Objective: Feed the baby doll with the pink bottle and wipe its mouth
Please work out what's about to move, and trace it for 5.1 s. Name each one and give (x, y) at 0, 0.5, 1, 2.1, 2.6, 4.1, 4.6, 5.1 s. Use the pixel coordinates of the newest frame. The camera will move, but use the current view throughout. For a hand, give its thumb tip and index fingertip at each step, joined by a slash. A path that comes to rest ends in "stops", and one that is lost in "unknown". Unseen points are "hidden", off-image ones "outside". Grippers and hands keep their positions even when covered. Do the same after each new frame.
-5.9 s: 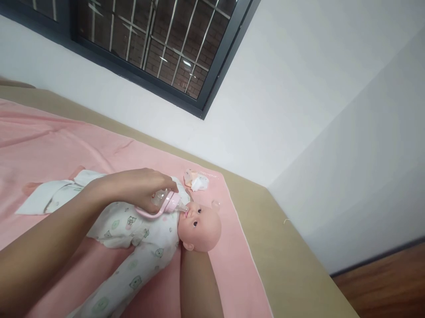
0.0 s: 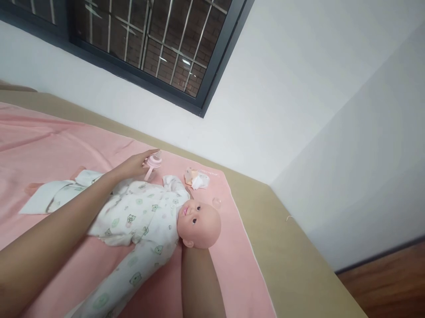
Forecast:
baby doll in white pajamas: (141, 219) (140, 219) (141, 219) (141, 219) (141, 219) hidden hidden (154, 234)
left hand: (153, 169)/(159, 152) (147, 171)/(150, 158) (143, 172)/(144, 158) (146, 176)/(146, 159) (148, 174)/(146, 159) unknown
right hand: (194, 238)/(190, 233) (187, 230)/(187, 224) (196, 250)/(201, 245) (194, 248)/(196, 241) (189, 243)/(188, 236) unknown

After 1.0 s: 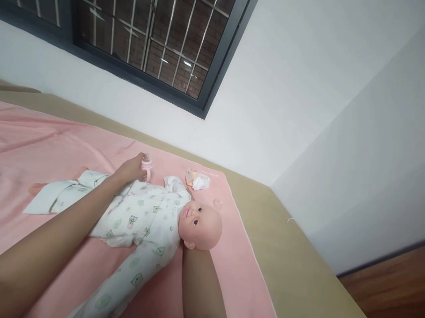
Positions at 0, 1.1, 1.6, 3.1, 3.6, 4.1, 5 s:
baby doll in white pajamas: (142, 220) (142, 220) (142, 220) hidden hidden (158, 237) (151, 221)
right hand: (197, 252)/(202, 247) (195, 249)/(197, 242) (190, 245)/(189, 238) unknown

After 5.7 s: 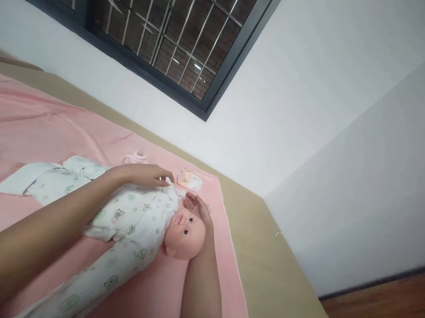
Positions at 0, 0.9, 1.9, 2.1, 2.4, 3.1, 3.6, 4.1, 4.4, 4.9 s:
white folded tissue: (193, 183) (186, 179) (165, 200) (166, 203) (173, 203) (169, 210) (171, 214) (172, 213) (172, 210) (175, 207)
left hand: (168, 185)/(172, 185) (189, 185)/(188, 170) (182, 190)/(184, 189) (178, 201)/(182, 191) (180, 204)/(182, 194) (177, 215)/(172, 210) (176, 221)/(170, 217) (173, 219)/(171, 216) (173, 215)/(170, 214) (173, 209)/(175, 211)
right hand: (196, 196)/(191, 195) (210, 194)/(193, 186) (201, 198)/(195, 195) stops

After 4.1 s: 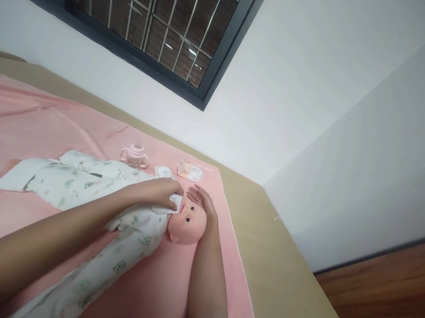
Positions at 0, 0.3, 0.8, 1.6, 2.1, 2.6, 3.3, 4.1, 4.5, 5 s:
white folded tissue: (173, 203) (173, 201) (176, 198) (181, 198) (183, 201) (179, 200) (176, 201) (180, 197) (183, 201) (181, 197)
left hand: (174, 208)/(173, 205) (174, 204)/(171, 204) (174, 198)/(176, 201) (181, 199)/(180, 202) (181, 202)/(181, 205) (179, 201)/(177, 204) (173, 202)/(171, 202) (179, 198)/(178, 200) (182, 203)/(184, 206) (182, 198)/(179, 200)

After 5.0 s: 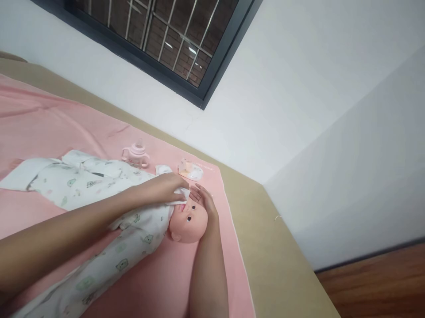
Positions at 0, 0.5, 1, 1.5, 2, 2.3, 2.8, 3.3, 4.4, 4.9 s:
white folded tissue: (182, 196) (174, 194) (176, 203) (176, 198) (180, 196) (182, 198) (182, 201) (181, 190) (190, 174) (190, 174)
left hand: (183, 197)/(181, 199) (177, 196)/(174, 199) (177, 207)/(175, 208) (176, 202)/(175, 204) (179, 199)/(182, 200) (181, 200)/(183, 202) (182, 202)/(183, 205) (182, 192)/(190, 188) (167, 152)/(165, 141) (137, 150)/(129, 138)
right hand: (200, 188)/(197, 185) (200, 187)/(196, 185) (200, 188)/(196, 185) (200, 188)/(197, 185) (200, 188)/(197, 185) (201, 188)/(197, 185) (200, 187)/(196, 185) (202, 184)/(199, 182) (200, 182)/(199, 178) (207, 183)/(205, 178)

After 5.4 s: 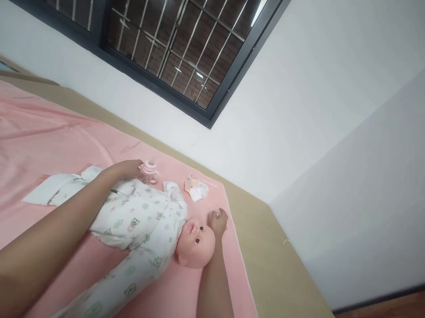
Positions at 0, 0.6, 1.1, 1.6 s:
pink baby bottle: (149, 172) (148, 164) (172, 168) (191, 191)
clear bottle cap: (217, 215) (216, 214) (220, 209) (222, 186)
left hand: (148, 179)/(145, 176) (152, 173)/(149, 156) (173, 164)/(180, 159) (197, 198)/(200, 187)
right hand: (215, 214)/(220, 209) (212, 215)/(219, 209) (214, 206)/(222, 202) (212, 191)/(227, 173)

